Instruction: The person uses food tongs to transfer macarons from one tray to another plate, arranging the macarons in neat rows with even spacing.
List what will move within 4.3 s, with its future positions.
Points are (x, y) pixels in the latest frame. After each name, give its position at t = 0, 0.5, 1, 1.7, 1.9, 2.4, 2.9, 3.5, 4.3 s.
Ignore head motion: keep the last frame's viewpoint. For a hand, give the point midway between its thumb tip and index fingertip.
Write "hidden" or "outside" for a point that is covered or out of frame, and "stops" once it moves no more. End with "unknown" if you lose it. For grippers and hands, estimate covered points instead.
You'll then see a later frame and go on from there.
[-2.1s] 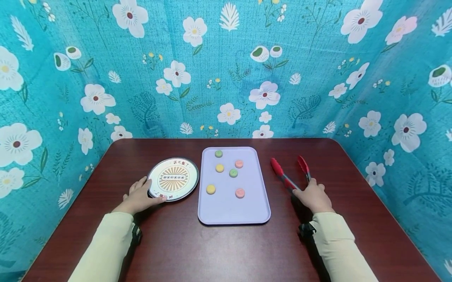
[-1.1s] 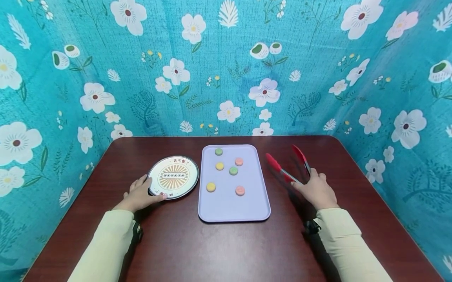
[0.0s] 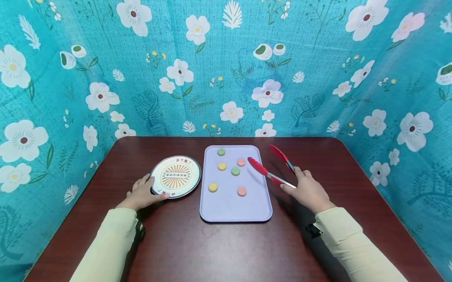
red-tipped metal food tongs: (282, 172) (274, 173) (267, 178) (257, 183) (255, 184) (249, 187) (245, 190) (242, 194) (240, 195)
right hand: (293, 179) (286, 181) (279, 185) (269, 190) (267, 191) (263, 194) (259, 196) (255, 199) (253, 202)

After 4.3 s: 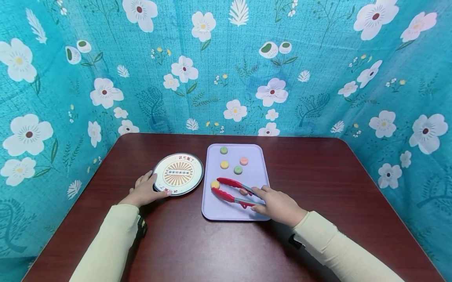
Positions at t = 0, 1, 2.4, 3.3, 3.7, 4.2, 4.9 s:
red-tipped metal food tongs: (243, 194) (243, 193) (239, 189) (230, 182) (225, 177) (220, 173) (211, 170)
yellow macaron: (215, 185) (216, 184) (211, 180) (203, 172) (199, 168) (194, 164) (186, 160)
right hand: (256, 201) (255, 200) (251, 196) (243, 187) (238, 183) (233, 179) (223, 174)

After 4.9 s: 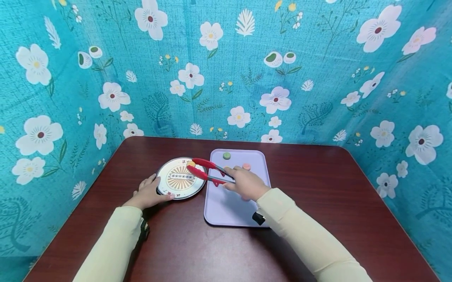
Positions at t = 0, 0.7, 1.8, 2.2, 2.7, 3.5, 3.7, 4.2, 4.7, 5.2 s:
red-tipped metal food tongs: (215, 174) (209, 172) (205, 172) (203, 171) (201, 171) (200, 171) (200, 171) (199, 171) (200, 171) (203, 168)
yellow macaron: (191, 164) (186, 162) (184, 162) (183, 162) stops
right hand: (227, 178) (220, 177) (215, 176) (213, 175) (211, 175) (210, 176) (210, 175) (210, 175) (211, 176) (214, 174)

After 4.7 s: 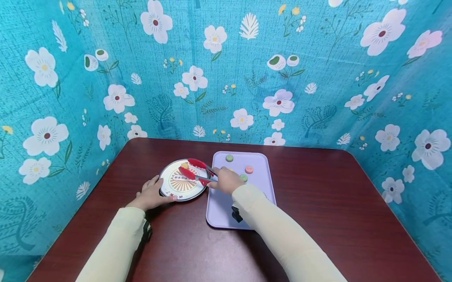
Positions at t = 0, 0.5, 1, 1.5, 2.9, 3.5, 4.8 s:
red-tipped metal food tongs: (203, 172) (205, 170) (207, 169) (209, 170) (221, 178) (229, 179) (249, 189)
right hand: (214, 178) (217, 176) (219, 174) (222, 175) (237, 184) (246, 187) (267, 196)

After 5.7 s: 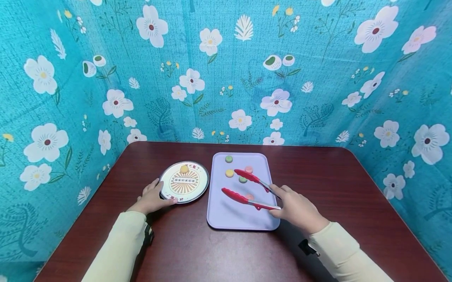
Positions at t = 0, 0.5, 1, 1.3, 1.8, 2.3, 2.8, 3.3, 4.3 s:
red-tipped metal food tongs: (256, 193) (261, 196) (264, 198) (266, 199) (269, 201) (271, 205) (274, 207) stops
right hand: (274, 201) (278, 205) (282, 206) (284, 208) (287, 212) (290, 214) (292, 216) (295, 217) (295, 218)

